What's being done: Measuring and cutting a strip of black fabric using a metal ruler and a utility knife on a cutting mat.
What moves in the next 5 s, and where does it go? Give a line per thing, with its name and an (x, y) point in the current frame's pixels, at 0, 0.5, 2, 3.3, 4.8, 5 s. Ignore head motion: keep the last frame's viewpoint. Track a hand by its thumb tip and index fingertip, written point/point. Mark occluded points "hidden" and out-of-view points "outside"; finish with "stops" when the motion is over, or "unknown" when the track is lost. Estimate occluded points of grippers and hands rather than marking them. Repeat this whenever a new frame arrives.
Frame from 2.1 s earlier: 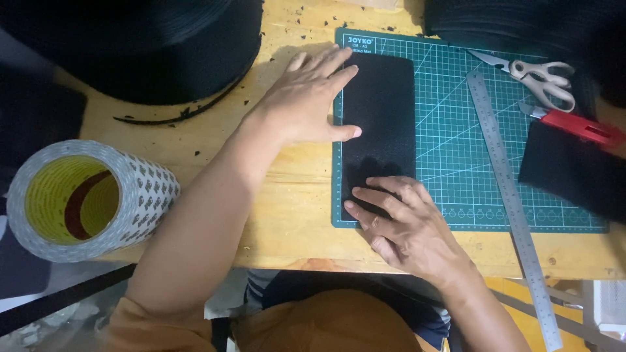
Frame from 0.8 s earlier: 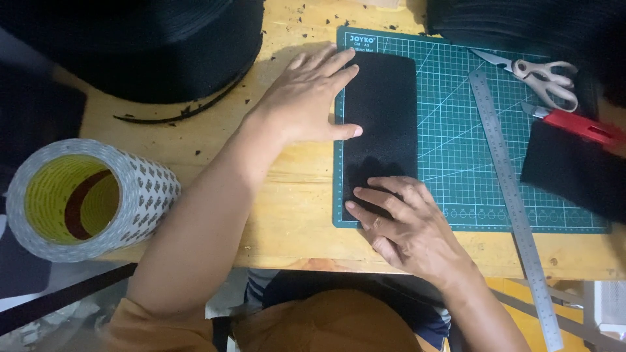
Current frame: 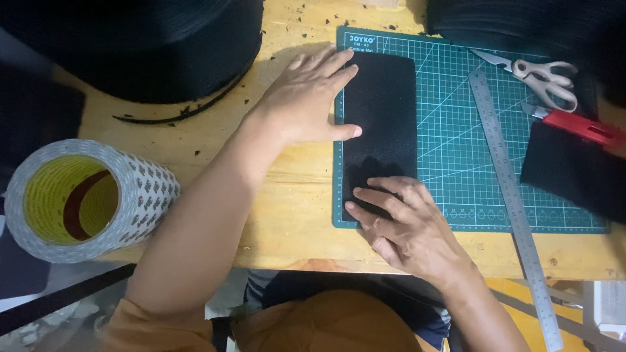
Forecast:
left hand: (358, 132)/(358, 66) (359, 132)/(357, 67) (359, 133)/(357, 66) (366, 121)/(357, 65) stops

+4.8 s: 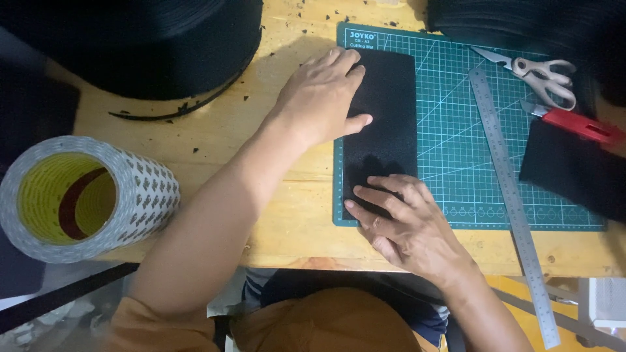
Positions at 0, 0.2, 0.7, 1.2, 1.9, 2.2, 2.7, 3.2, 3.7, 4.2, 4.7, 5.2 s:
left hand: (369, 117)/(361, 67) (369, 117)/(360, 68) (369, 119)/(362, 69) (369, 119)/(360, 70) (369, 118)/(360, 69) (368, 115)/(360, 70) (376, 121)/(362, 68) (379, 124)/(365, 73) (395, 127)/(387, 81) stops

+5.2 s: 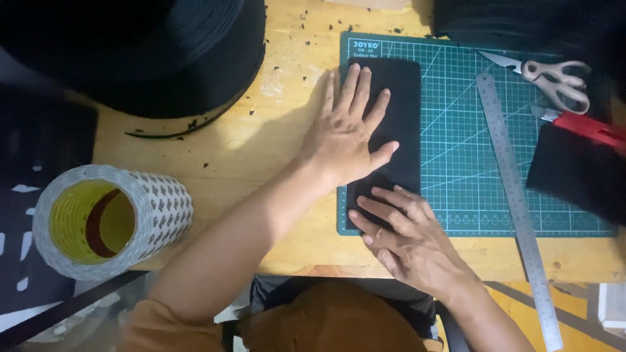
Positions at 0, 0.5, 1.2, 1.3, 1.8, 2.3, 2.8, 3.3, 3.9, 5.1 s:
metal ruler: (521, 217) (521, 217) (521, 217) (521, 217) (521, 217) (521, 217) (521, 217) (521, 217) (518, 215) (416, 151)
right hand: (366, 242)/(349, 216) (366, 242)/(351, 216) (460, 247)/(477, 216) (499, 251)/(528, 218) (508, 280)/(545, 252) (364, 260)/(361, 221) (361, 263)/(358, 223) (359, 276)/(360, 227) (511, 281)/(546, 254) (414, 232)/(431, 191)

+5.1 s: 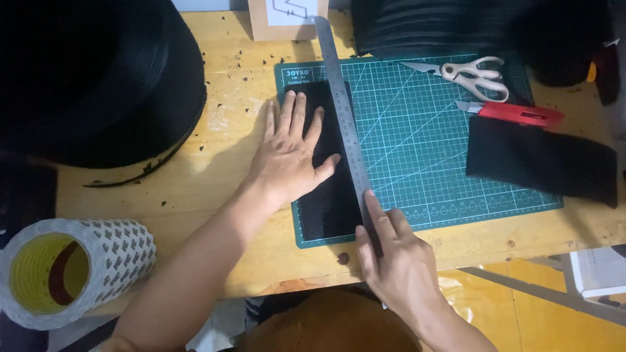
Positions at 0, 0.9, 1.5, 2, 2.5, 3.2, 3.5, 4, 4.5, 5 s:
metal ruler: (354, 159) (350, 172) (348, 171) (349, 169) stops
left hand: (339, 155)/(322, 107) (334, 154)/(323, 108) (333, 154)/(334, 112) stops
right hand: (361, 234)/(370, 194) (350, 237)/(361, 197) (340, 243)/(359, 201) (360, 275)/(363, 239) (350, 294)/(355, 257) (343, 304)/(354, 265) stops

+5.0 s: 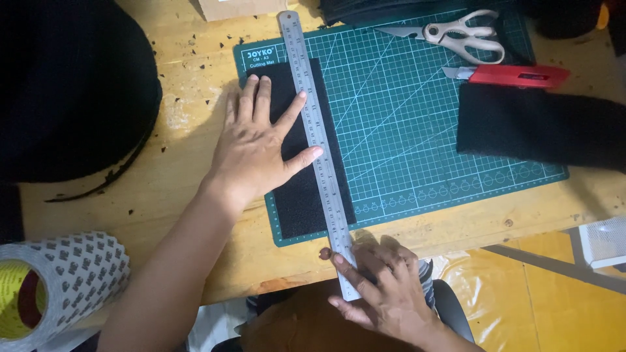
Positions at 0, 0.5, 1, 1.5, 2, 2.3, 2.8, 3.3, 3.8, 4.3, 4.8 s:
right hand: (329, 300)/(339, 260) (330, 301)/(339, 260) (330, 300)/(339, 260) (330, 304)/(339, 260) (337, 283)/(337, 250) (299, 265)/(293, 231) (292, 267)/(286, 234) (290, 266)/(285, 228) (292, 268)/(278, 228) (291, 267)/(277, 229) (293, 266)/(282, 225)

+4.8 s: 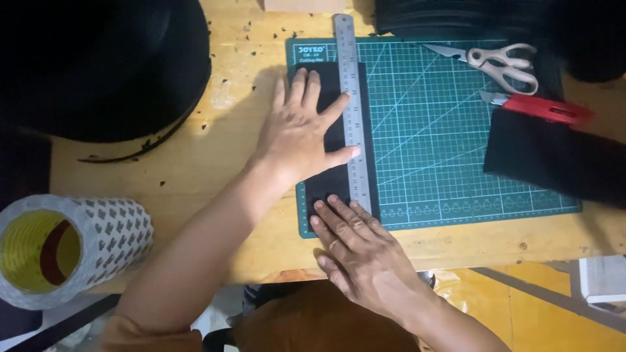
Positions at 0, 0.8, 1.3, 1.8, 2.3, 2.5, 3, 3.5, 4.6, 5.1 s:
left hand: (361, 149)/(350, 92) (366, 151)/(352, 94) (358, 167)/(347, 98) (359, 169)/(349, 96) (357, 170)/(346, 99) (356, 170)/(346, 98) (356, 169)/(346, 100) (356, 169)/(345, 100) stops
right hand: (317, 259)/(312, 217) (323, 261)/(314, 217) (326, 258)/(315, 217) (346, 313)/(345, 278) (354, 305)/(359, 267) (354, 302)/(359, 266) (353, 305)/(359, 268) (355, 305)/(360, 268) (317, 251)/(316, 206) (316, 251)/(310, 208)

